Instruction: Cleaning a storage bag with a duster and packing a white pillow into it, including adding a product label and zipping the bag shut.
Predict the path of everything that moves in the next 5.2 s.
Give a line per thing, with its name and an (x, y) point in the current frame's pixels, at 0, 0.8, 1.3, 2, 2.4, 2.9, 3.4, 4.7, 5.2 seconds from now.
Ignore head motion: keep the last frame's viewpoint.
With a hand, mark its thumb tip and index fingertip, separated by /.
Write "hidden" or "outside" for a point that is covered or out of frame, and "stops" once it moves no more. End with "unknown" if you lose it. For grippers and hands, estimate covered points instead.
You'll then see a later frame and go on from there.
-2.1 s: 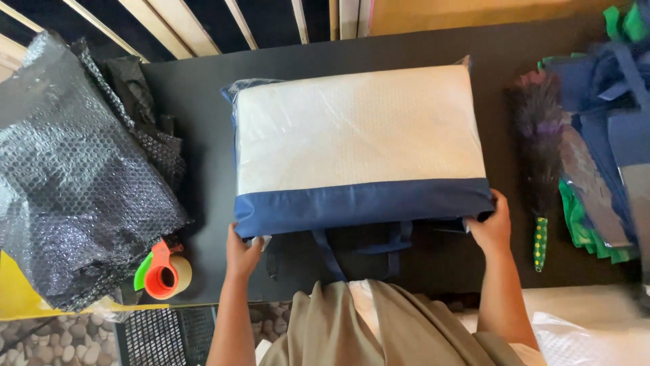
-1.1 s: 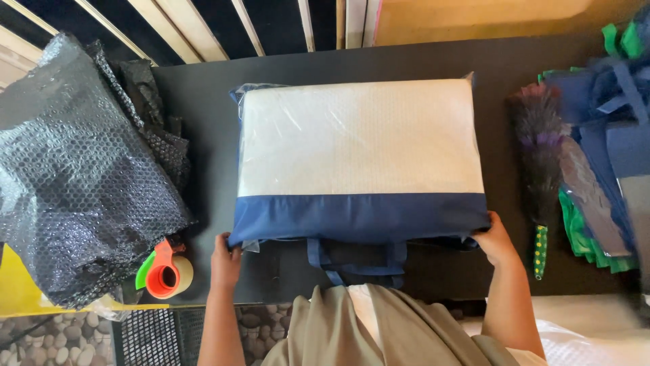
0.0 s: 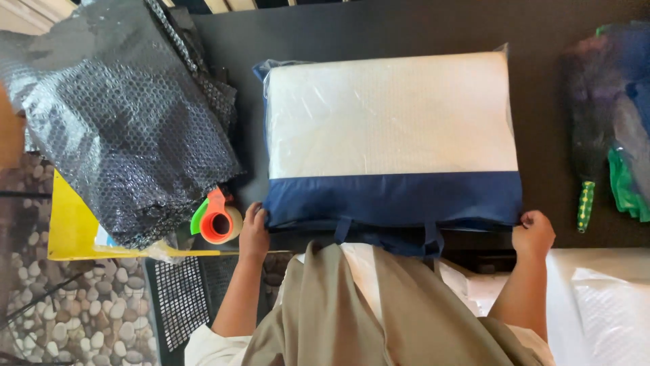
clear plastic pouch of labels: (127, 242) (127, 242) (127, 242) (116, 234) (121, 233) (113, 274) (43, 338) (200, 224) (185, 233)
left hand: (260, 230)/(264, 212) (272, 241)/(281, 232) (154, 259)/(150, 253) (152, 246)/(143, 243) (174, 240)/(161, 236) (36, 310)/(29, 305) outside (176, 242)/(179, 253) (175, 248)/(178, 259)
right hand: (522, 230)/(523, 220) (359, 190)/(371, 162) (338, 186)/(345, 157) (335, 184)/(341, 156) (337, 186)/(342, 158) (336, 189)/(342, 159) (235, 236)/(225, 231) (227, 233)/(228, 239) (219, 241)/(225, 248)

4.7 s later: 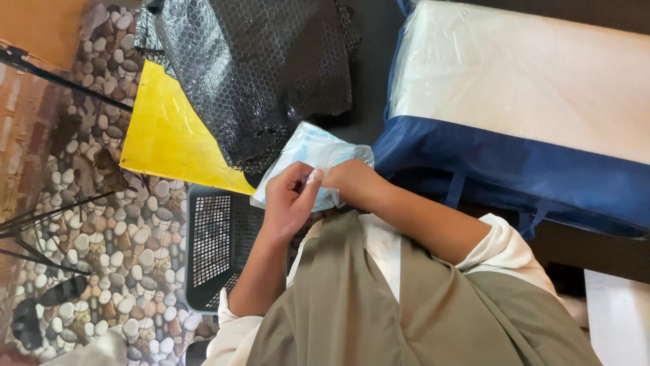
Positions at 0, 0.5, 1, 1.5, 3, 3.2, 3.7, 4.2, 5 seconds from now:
blue storage bag with white pillow: (528, 120) (528, 120) (528, 120) (528, 120) (528, 120) (528, 120) (566, 109) (584, 116) (589, 113)
clear plastic pouch of labels: (315, 161) (296, 167) (312, 163) (312, 177) (179, 146) stops
blue and white product label: hidden hidden (323, 173) (458, 140) outside (637, 258) (534, 236) (552, 132) (555, 89)
left hand: (316, 170)/(315, 182) (315, 176)/(314, 189) (308, 172)/(307, 185) (253, 179)/(258, 191) (451, 193)/(467, 192) (463, 189)/(461, 188) (543, 144)/(549, 156) (549, 183)/(559, 201) (538, 208)/(542, 224)
right hand: (330, 178)/(330, 185) (315, 185)/(320, 193) (323, 187)/(334, 194) (474, 124)/(476, 129) outside (610, 281)/(618, 271) (545, 236)/(549, 222) (525, 186)/(537, 170) (489, 114)/(503, 97)

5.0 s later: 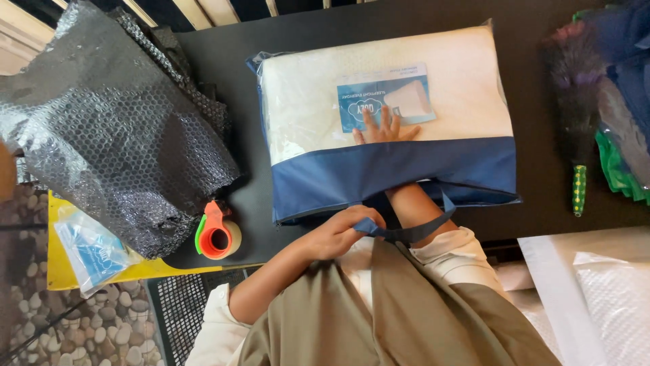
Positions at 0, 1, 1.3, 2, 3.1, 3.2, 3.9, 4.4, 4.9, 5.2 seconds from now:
feather duster with green handle: (577, 104) (577, 104) (577, 104) (577, 104) (371, 74) (360, 157) (353, 90) (365, 82) (423, 79) (402, 137)
left hand: (368, 222)/(383, 232) (278, 217)/(273, 207) (267, 213)/(264, 206) (253, 206)/(250, 198) (330, 165)/(273, 157) (329, 166)/(279, 164) (330, 166)/(271, 159) (328, 168)/(271, 160) (341, 152)/(305, 127) (342, 149)/(314, 127)
right hand: (356, 131)/(364, 112) (277, 228)/(284, 228) (281, 222)/(285, 224) (478, 206)/(480, 208) (471, 136)/(468, 122) (444, 148)/(433, 128) (424, 111)/(415, 103) (427, 113)/(422, 104) (493, 124)/(488, 113) (495, 153)/(488, 139)

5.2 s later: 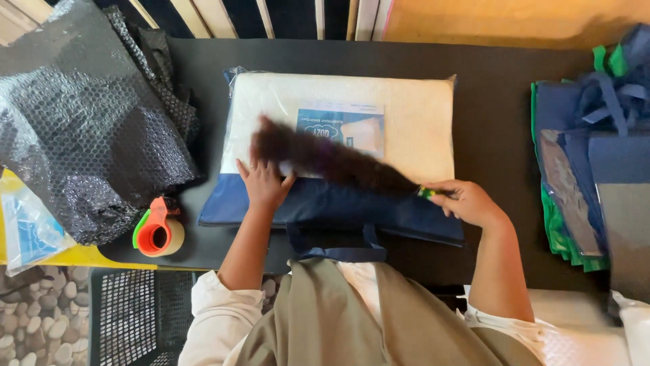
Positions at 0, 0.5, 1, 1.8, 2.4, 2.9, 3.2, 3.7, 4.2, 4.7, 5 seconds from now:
blue storage bag with white pillow: (338, 156) (338, 156) (338, 156) (338, 156) (338, 156) (341, 157) (347, 157) (357, 164) (351, 167) (342, 134) (343, 148)
feather duster with green handle: (340, 163) (347, 136) (374, 122) (403, 169) (401, 167) (500, 151) stops
blue and white product label: (341, 128) (341, 128) (341, 128) (341, 128) (341, 128) (341, 128) (345, 129) (357, 131) hidden hidden hidden
left hand: (297, 168)/(274, 143) (295, 169)/(273, 146) (296, 168)/(274, 144) (295, 168)/(273, 146) (295, 168)/(272, 146) (229, 186)/(210, 183) (236, 186)/(222, 185) (222, 186)/(221, 184) (162, 143)/(168, 143) (243, 177)/(225, 175) (237, 187)/(222, 187)
right hand: (435, 195)/(431, 181) (429, 189)/(427, 173) (452, 192)/(450, 179) (476, 222)/(472, 211) (475, 219)/(471, 207) (475, 207)/(484, 199) (473, 191)/(464, 189) (487, 197)/(488, 191) (546, 188)/(542, 158) (433, 188)/(454, 182) (460, 209)/(473, 206)

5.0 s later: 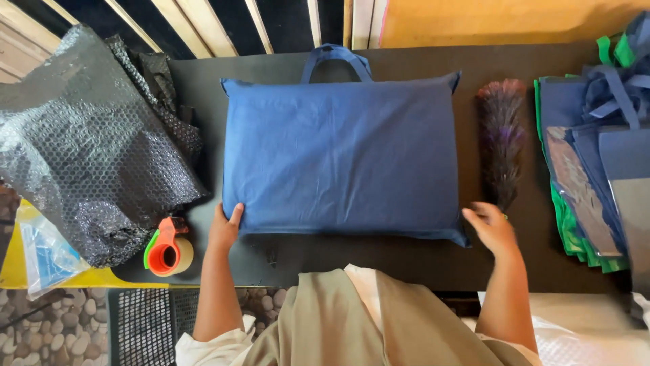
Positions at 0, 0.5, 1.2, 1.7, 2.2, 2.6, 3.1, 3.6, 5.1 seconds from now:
feather duster with green handle: (501, 158) (486, 103) (310, 107) (319, 105) (343, 95) (334, 168) (332, 190) (326, 200) (479, 135)
left hand: (239, 202)/(225, 202) (249, 202)/(218, 192) (282, 211)/(237, 189) stops
right hand: (464, 213)/(477, 209) (476, 193)/(483, 187) (372, 178)/(366, 160) (371, 173)/(366, 156) (385, 164)/(382, 149) (421, 194)/(414, 183) (428, 203)/(419, 191) (429, 213)/(421, 198) (511, 216)/(507, 207)

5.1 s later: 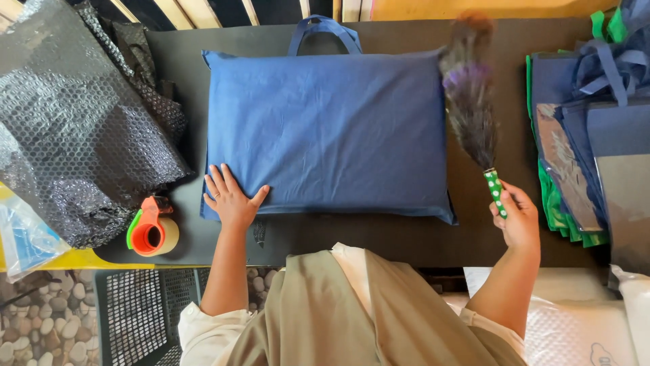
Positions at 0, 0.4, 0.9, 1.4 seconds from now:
feather duster with green handle: (472, 110) (387, 154) (556, 141) (541, 149)
left hand: (268, 186)/(220, 166) (267, 188)/(222, 166) (260, 188)/(221, 166) (242, 183)/(227, 181)
right hand: (501, 192)/(498, 184) (477, 205)/(472, 196) (521, 229)/(551, 219) (438, 193)/(456, 191)

